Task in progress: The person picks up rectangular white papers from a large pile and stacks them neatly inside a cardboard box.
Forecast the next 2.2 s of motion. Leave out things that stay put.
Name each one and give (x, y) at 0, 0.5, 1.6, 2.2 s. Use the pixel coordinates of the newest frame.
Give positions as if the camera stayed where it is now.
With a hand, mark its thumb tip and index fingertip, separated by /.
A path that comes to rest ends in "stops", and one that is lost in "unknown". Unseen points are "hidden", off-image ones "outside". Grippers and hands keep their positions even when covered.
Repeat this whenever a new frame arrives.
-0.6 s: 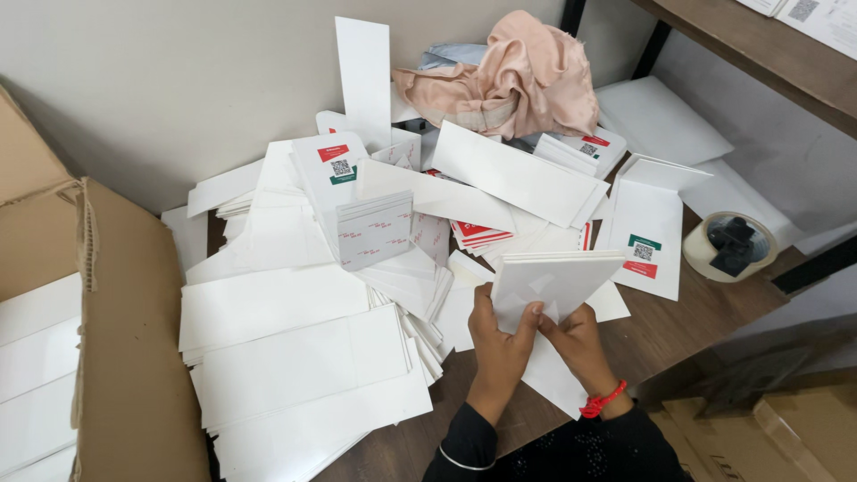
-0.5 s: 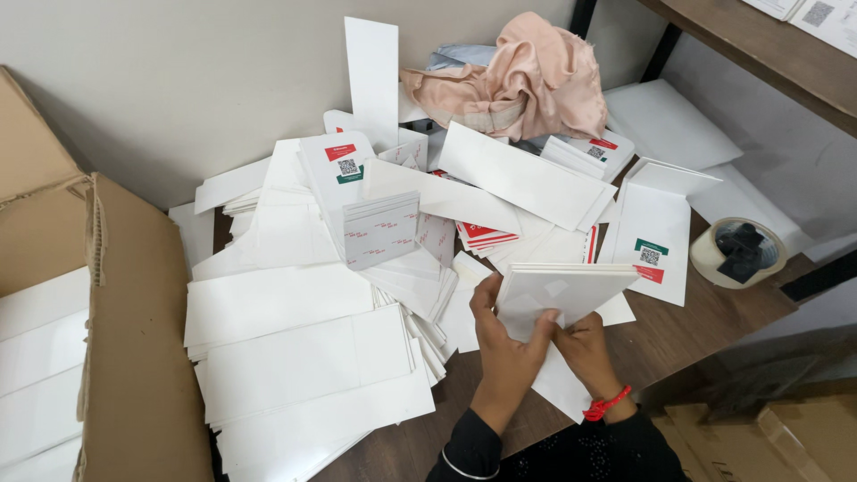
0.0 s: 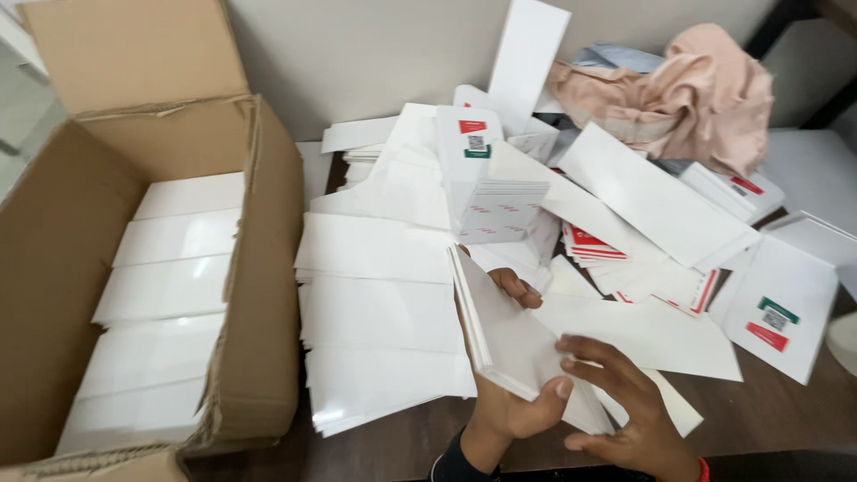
stack of white rectangular papers: (502, 328) (319, 431) (97, 335) (184, 369)
left hand: (562, 376)/(472, 263) outside/(224, 387) (76, 385)/(112, 287) (147, 405)/(188, 330)
right hand: (561, 442)/(564, 356) (424, 460)/(396, 333) (122, 385)/(80, 293) (136, 340)/(141, 300)

